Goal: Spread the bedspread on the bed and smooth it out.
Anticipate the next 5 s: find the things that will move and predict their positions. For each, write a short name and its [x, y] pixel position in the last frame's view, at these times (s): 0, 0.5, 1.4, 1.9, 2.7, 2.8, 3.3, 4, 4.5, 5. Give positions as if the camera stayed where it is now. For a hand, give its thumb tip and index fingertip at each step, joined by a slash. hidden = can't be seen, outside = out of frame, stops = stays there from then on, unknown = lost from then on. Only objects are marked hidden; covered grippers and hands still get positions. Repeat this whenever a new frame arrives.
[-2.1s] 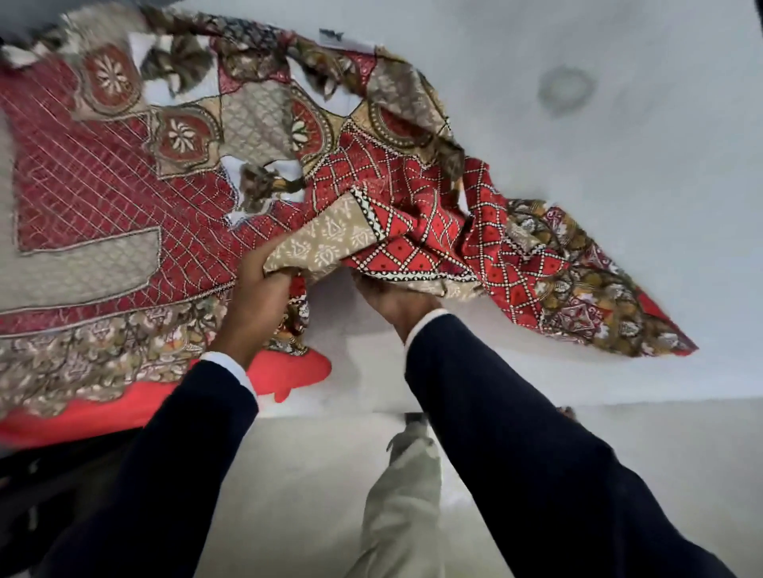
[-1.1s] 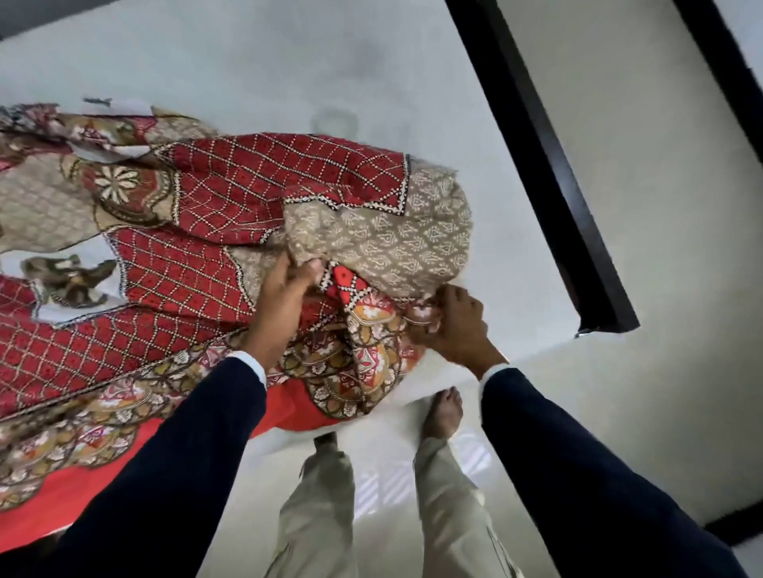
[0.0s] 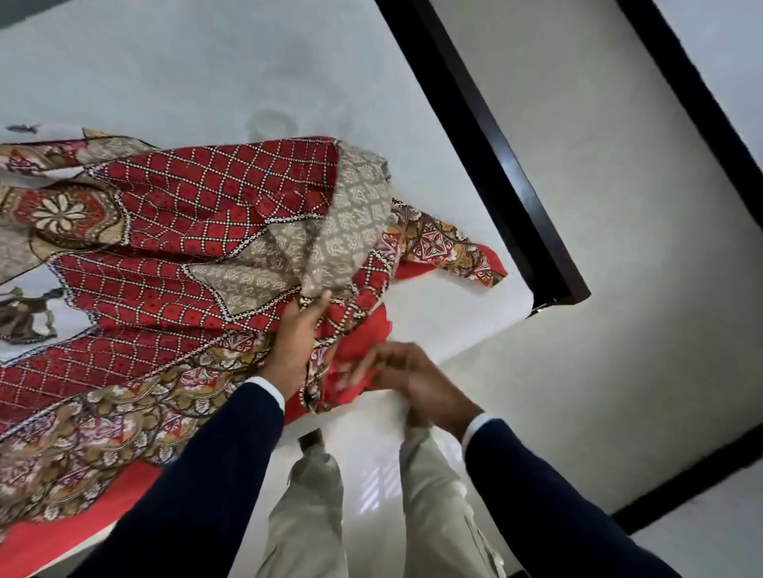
red patterned bedspread: [173, 292] [163, 304] [243, 292] [216, 298] [151, 342] [140, 352] [111, 385] [142, 349] [296, 301] [358, 267]
left hand: [335, 284]/[333, 290] [346, 306]/[363, 322] [348, 374]/[354, 359] [333, 464]/[360, 418] [145, 474]/[139, 497] [136, 474]/[141, 491] outside [242, 438]/[227, 411] [457, 314]/[435, 295] [534, 233]/[490, 223]
right hand: [370, 383]/[352, 383] [394, 229]/[385, 236] [484, 298]/[504, 278] [537, 295]/[569, 266] [299, 444]/[286, 430] [306, 447]/[289, 434] [306, 452]/[290, 438] [345, 365]/[338, 336] [525, 334]/[512, 325] [649, 218]/[635, 213]

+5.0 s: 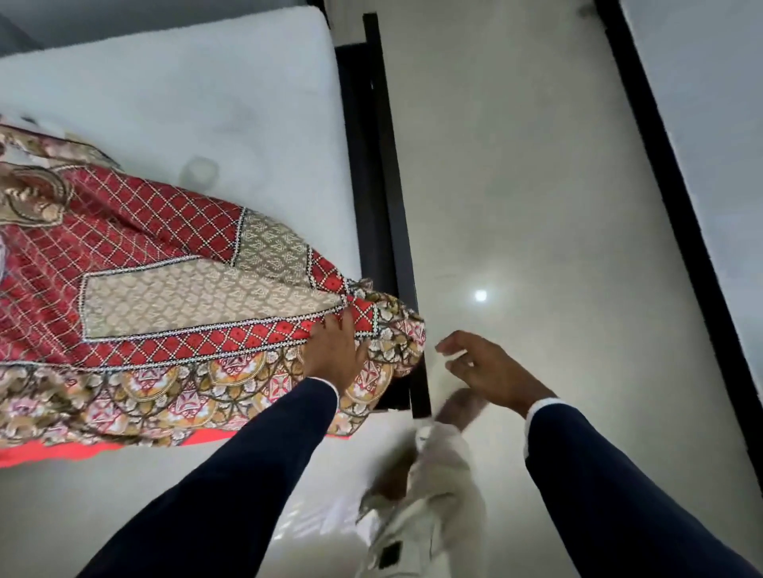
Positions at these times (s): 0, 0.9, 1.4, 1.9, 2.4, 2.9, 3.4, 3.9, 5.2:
red patterned bedspread: [155, 310] [90, 264] [83, 265] [144, 284] [142, 256] [83, 232] [165, 211] [189, 180] [198, 106]
left hand: [367, 337]/[340, 312] [348, 321]/[334, 301] [347, 316]/[333, 299] [333, 284]/[335, 298] [285, 241]/[256, 253] [159, 295]/[147, 286] [263, 241]/[258, 239] [312, 179]/[304, 202] [322, 59]/[286, 54]
right hand: [453, 366]/[439, 356] [384, 244]/[375, 242] [320, 208]/[312, 213] [262, 226]/[262, 218] [249, 212]/[236, 222] [189, 256]/[201, 262] [254, 64]/[268, 83] [304, 19]/[296, 38] outside/[330, 1]

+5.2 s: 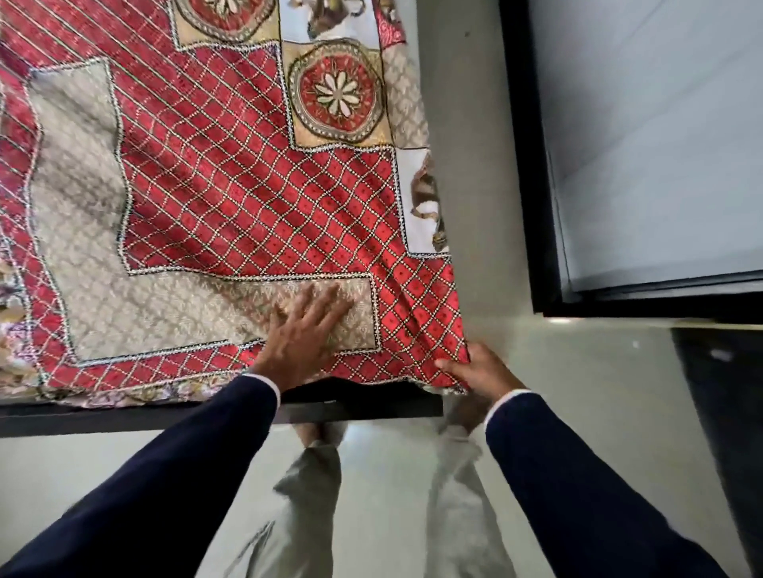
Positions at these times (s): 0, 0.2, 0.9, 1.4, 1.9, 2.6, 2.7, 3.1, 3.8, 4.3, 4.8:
red patterned bedspread: [215, 197] [234, 200] [238, 138] [214, 24] outside outside outside outside outside outside outside
left hand: [336, 346]/[346, 298] [336, 346]/[347, 272] [394, 237]/[369, 217] [360, 93]/[337, 73] outside outside outside outside outside outside outside
right hand: [429, 362]/[435, 357] [477, 372]/[476, 377] [484, 187]/[479, 192] outside outside outside outside outside outside outside outside

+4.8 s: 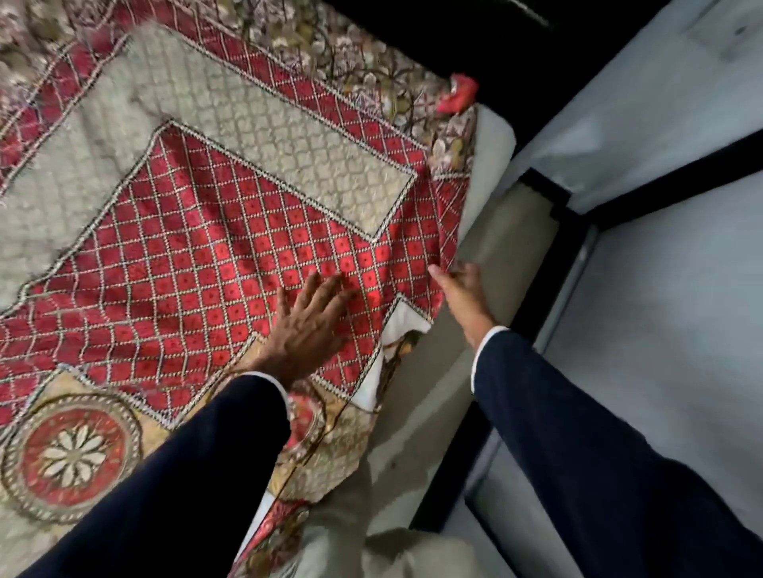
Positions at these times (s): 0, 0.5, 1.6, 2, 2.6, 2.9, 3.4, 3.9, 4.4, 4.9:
red patterned bedspread: [215, 232] [260, 171] [339, 74] [286, 113] [202, 225] [161, 224] [159, 252] [211, 310] [179, 354] [99, 490]
left hand: [353, 333]/[351, 284] [387, 251]/[396, 205] [563, 129]/[559, 118] [453, 187]/[436, 142] [381, 280]/[361, 260] [387, 271]/[384, 264] [340, 351]/[303, 354] [302, 426]/[341, 453] [360, 437]/[368, 440] outside/[248, 571]
right hand: [427, 267]/[445, 271] [488, 190]/[490, 190] [569, 161]/[568, 161] [480, 144]/[481, 120] [423, 213]/[421, 203] [438, 208]/[440, 204] [404, 294]/[372, 276] [396, 295]/[392, 277] [362, 341]/[362, 342] [247, 557]/[223, 546]

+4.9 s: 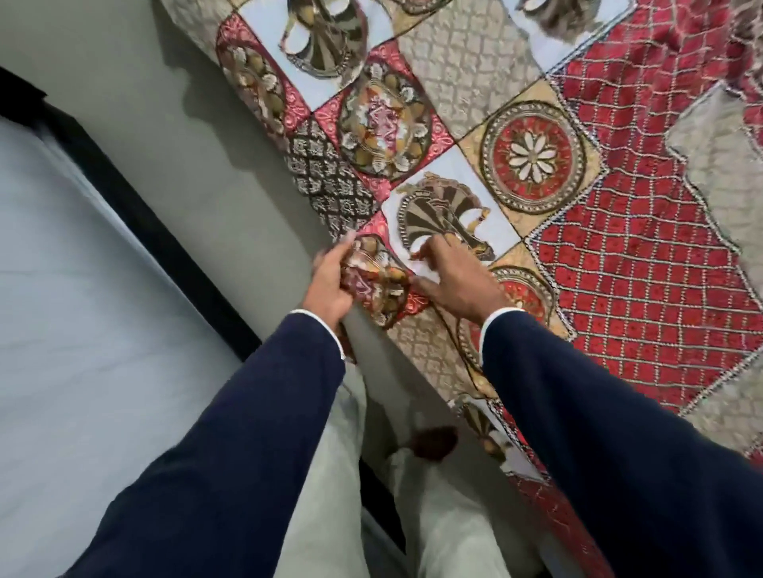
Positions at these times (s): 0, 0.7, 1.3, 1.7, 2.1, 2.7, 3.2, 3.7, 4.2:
red patterned bedspread: [525, 191] [470, 75] outside outside outside outside outside outside outside
left hand: [365, 237]/[358, 247] [267, 118]/[279, 147] [224, 110]/[227, 118] outside outside outside outside outside outside
right hand: [409, 279]/[422, 260] [318, 163]/[319, 168] [243, 111]/[243, 97] outside outside outside outside outside outside

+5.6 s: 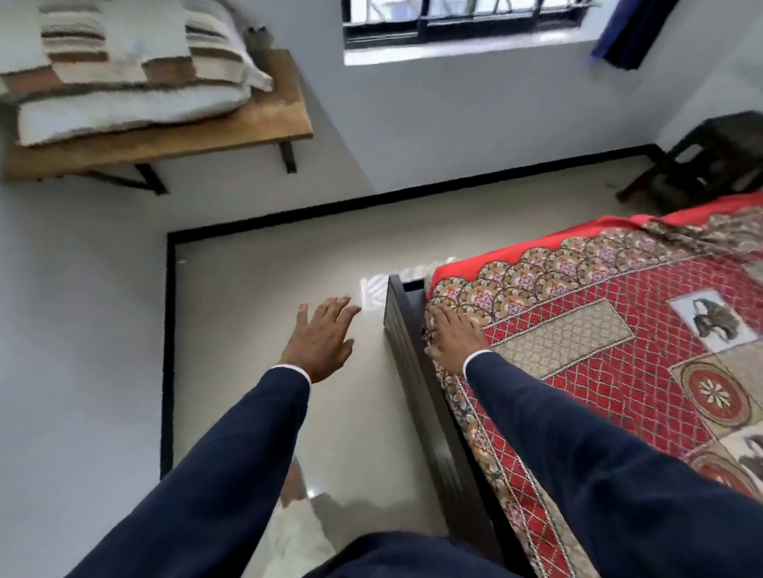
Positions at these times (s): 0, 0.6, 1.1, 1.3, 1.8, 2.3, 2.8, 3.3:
red patterned bedspread: [626, 358] [626, 358] [559, 364] [537, 370] [546, 384] [554, 399] [545, 381] [525, 365]
left hand: [349, 340]/[353, 307] [367, 265]/[385, 252] [400, 274]/[407, 274] [412, 281]/[421, 282] [436, 312]/[439, 311] [457, 316]/[451, 322] [447, 284]/[441, 303] [413, 281]/[417, 287]
right hand: [426, 348]/[434, 306] [417, 314]/[436, 299] [413, 303]/[421, 294] [411, 305]/[428, 299] [456, 313]/[466, 298] [466, 319]/[485, 316] [439, 302]/[442, 294] [428, 295]/[426, 285]

